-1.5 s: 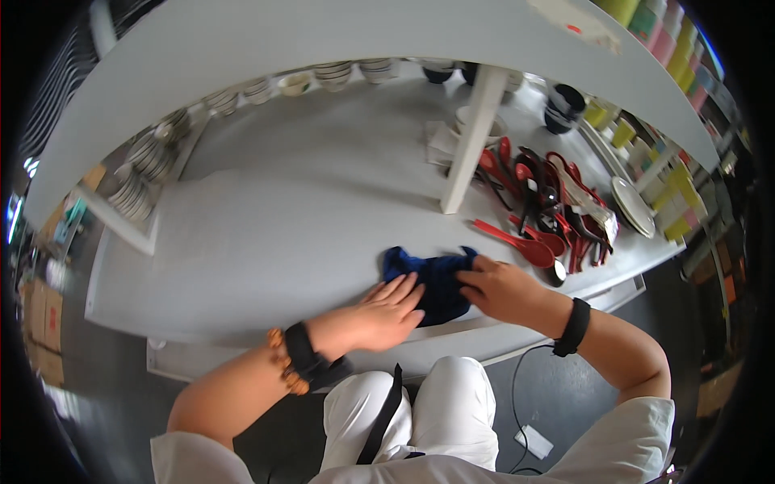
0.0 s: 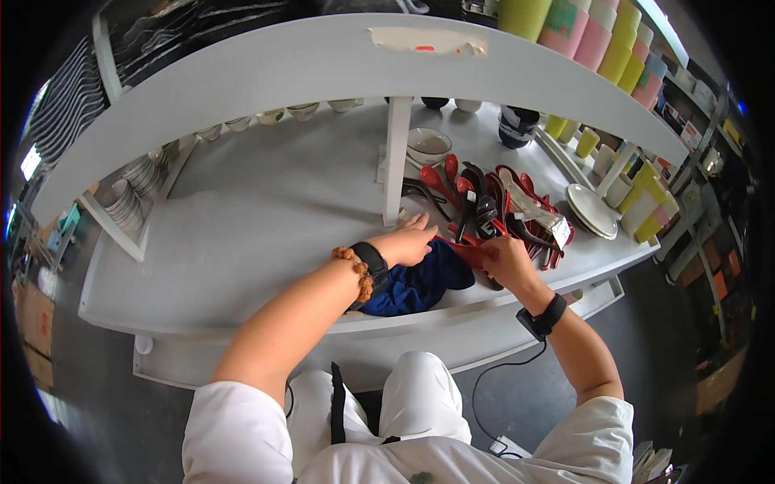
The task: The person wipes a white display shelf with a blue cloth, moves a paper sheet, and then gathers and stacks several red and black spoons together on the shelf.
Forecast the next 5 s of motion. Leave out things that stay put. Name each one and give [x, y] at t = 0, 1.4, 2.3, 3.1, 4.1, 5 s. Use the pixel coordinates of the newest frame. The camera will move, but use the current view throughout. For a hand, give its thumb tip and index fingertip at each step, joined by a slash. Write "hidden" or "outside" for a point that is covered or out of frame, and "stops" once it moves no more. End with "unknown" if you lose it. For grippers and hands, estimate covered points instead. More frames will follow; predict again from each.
large red and black spoon: [469, 253] [205, 236] [179, 236] [164, 245] stops
red and black spoon: hidden hidden hidden [243, 267] [156, 245] [165, 247]
left hand: [427, 252]/[437, 229] [200, 257]/[200, 261] [177, 257]/[175, 261] [235, 259]/[240, 263] [170, 257]/[168, 254] [170, 250]/[166, 243]
right hand: [487, 260]/[483, 251] [477, 241]/[458, 231] [472, 248]/[466, 247] [304, 304]/[300, 301] [425, 253]/[428, 249] [429, 270]/[430, 266]

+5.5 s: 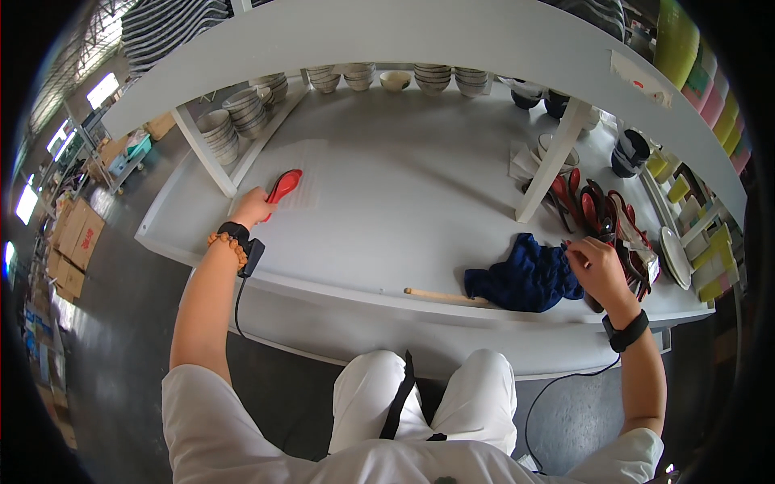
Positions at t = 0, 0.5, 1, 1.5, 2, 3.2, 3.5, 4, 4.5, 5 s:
large red and black spoon: [283, 186] [303, 185] [351, 166] [473, 240] [485, 230] [432, 231] [420, 237] [420, 237] [420, 237] [456, 255]
red and black spoon: [280, 191] [309, 197] [309, 197] [309, 197] [309, 197] [309, 197] [300, 190] [288, 195] [454, 230] [445, 238]
large red and black spoon: hidden hidden hidden [615, 231] [530, 243] [472, 245] [474, 255] [461, 265] [464, 258] [467, 264]
left hand: [273, 209]/[266, 202] [290, 205]/[281, 211] [317, 195]/[317, 193] [431, 269]/[431, 266] [449, 258]/[449, 249] [398, 246]/[385, 236] [304, 205]/[290, 191] [277, 214]/[271, 219] [404, 249]/[400, 245] [423, 270]/[422, 266]
right hand: [571, 260]/[572, 254] [591, 249]/[591, 245] [606, 248]/[607, 230] [620, 240]/[625, 231] [560, 222]/[558, 230] [499, 224]/[499, 232] [499, 234]/[495, 243] [483, 249]/[491, 264] [492, 263]/[478, 248] [492, 257]/[486, 245]

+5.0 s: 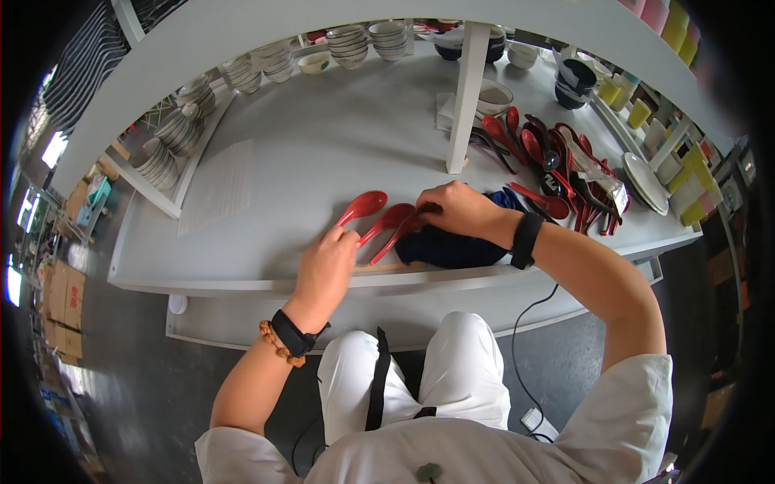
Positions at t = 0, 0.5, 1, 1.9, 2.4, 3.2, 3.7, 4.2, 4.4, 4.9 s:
large red and black spoon: [385, 221] [402, 225] [404, 219] [399, 219] stops
red and black spoon: [360, 208] [342, 210] [342, 210] [342, 210] [342, 210] [342, 210] [348, 215] [361, 203] stops
large red and black spoon: [403, 229] [412, 220] [410, 216] [399, 216] [393, 217] [390, 217] [392, 217] [395, 215] stops
red and black spoon: hidden hidden [544, 138] [561, 149] [389, 167] [353, 207] [358, 211] [368, 204] stops
left hand: [354, 244]/[353, 241] [391, 250]/[385, 241] [380, 245]/[377, 237] [374, 239]/[373, 231] stops
right hand: [427, 216]/[420, 205] [426, 207]/[422, 197] [549, 157]/[548, 141] [583, 113]/[582, 125] [434, 125]/[423, 129] [368, 180]/[378, 175] [373, 193]/[378, 188] [401, 194]/[405, 176] [477, 159]/[478, 155] [554, 187]/[558, 183]

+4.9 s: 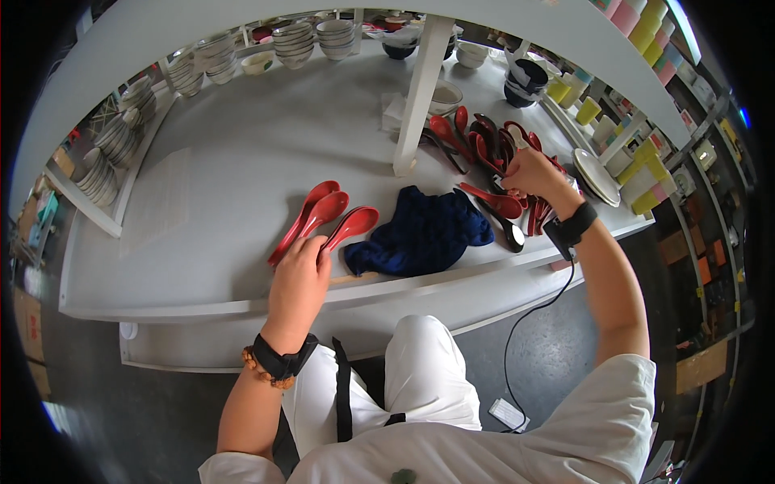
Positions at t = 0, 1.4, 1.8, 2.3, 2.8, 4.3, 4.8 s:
large red and black spoon: [350, 226] [337, 247] stops
red and black spoon: [306, 211] [293, 216] [294, 208] [292, 205] [294, 213] [289, 219] [293, 213]
red and black spoon: [317, 217] [303, 216] [303, 209] stops
red and black spoon: hidden [326, 216] [319, 208] [307, 212] [318, 219] [307, 217] [314, 216]
left hand: [327, 251]/[323, 241] [294, 251]/[283, 234] [298, 246]/[291, 233] [299, 240]/[295, 231] [294, 247]/[289, 230] [303, 241]/[299, 245] [291, 238]/[294, 242]
right hand: [507, 186]/[511, 182] [325, 249]/[339, 248] [311, 260]/[323, 257] [295, 269]/[306, 263] [327, 194]/[329, 176] [315, 184]/[307, 175] [320, 182]/[311, 181]

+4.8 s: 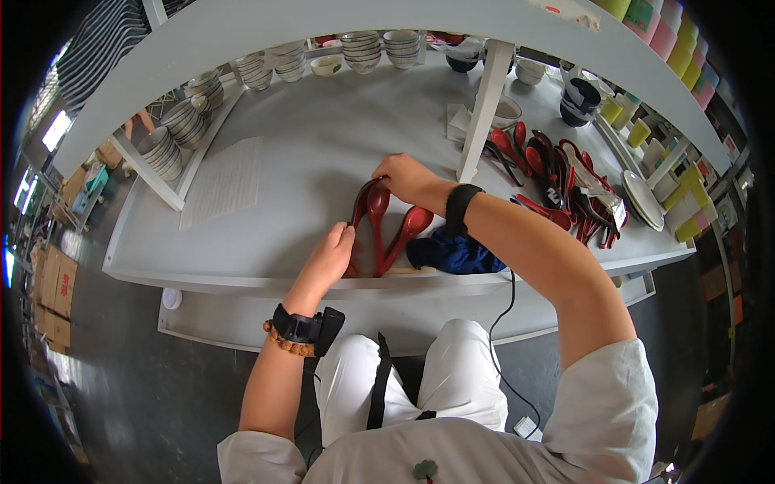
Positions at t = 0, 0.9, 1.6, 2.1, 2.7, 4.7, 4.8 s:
red and black spoon: [358, 207] [358, 210] [361, 205] [359, 204] [357, 204] [334, 200] [335, 199]
red and black spoon: [362, 203] [364, 209] [368, 207] [367, 205] [363, 205] [344, 205] [344, 203]
red and black spoon: [377, 213] [371, 207] [377, 206] [375, 205] [372, 204] [348, 206] [349, 204]
red and black spoon: hidden hidden [501, 145] [499, 145] [503, 178] [353, 204] [356, 202]
right hand: [385, 182]/[376, 179] [400, 187]/[387, 181] [508, 172]/[510, 172] [497, 167]/[505, 160] [509, 199]/[503, 203] [368, 186]/[376, 186] [434, 201]/[438, 202]

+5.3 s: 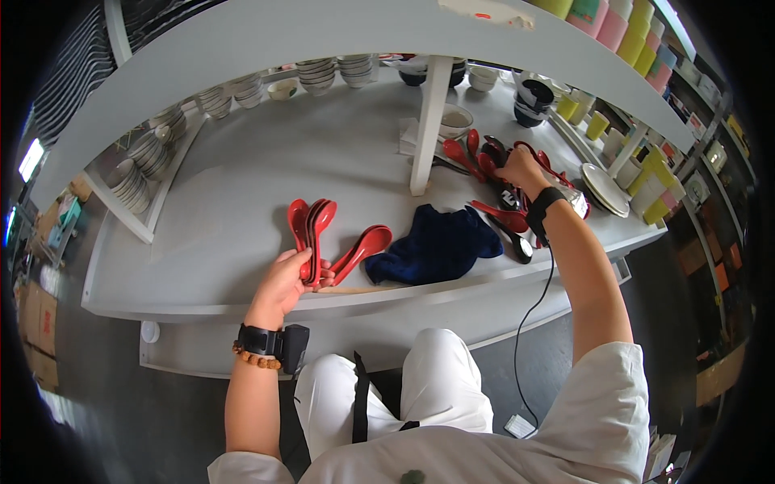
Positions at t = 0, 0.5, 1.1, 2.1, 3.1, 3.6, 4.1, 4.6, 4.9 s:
red and black spoon: [298, 225] [300, 223] [296, 225] [284, 226] [285, 229] [224, 210] [171, 209] [171, 218] [175, 218]
red and black spoon: [311, 226] [313, 224] [307, 228] [296, 226] [291, 228] [228, 207] [174, 205] [174, 215] [177, 216]
red and black spoon: [316, 226] [318, 224] [311, 228] [301, 225] [295, 225] [233, 204] [177, 201] [177, 212] [179, 214]
red and black spoon: [321, 224] [322, 221] [318, 224] [305, 224] [300, 221] [239, 200] [182, 198] [181, 210] [183, 211]
red and black spoon: hidden [510, 160] [427, 190] [317, 220] [306, 216] [244, 195] [185, 195] [185, 206] [187, 206]
left hand: [306, 248]/[315, 255] [311, 248]/[318, 255] [310, 252]/[317, 259] [319, 244]/[323, 253] [294, 249]/[307, 250] [238, 233]/[245, 235] [177, 233]/[183, 231] [174, 243]/[177, 241] [177, 240]/[179, 240]
right hand: [500, 173]/[509, 174] [503, 167]/[516, 161] [446, 212]/[439, 224] [317, 232]/[317, 242] [292, 243]/[304, 242] [227, 229]/[240, 224] [170, 224]/[178, 219] [171, 236]/[184, 231] [179, 229]/[185, 227]

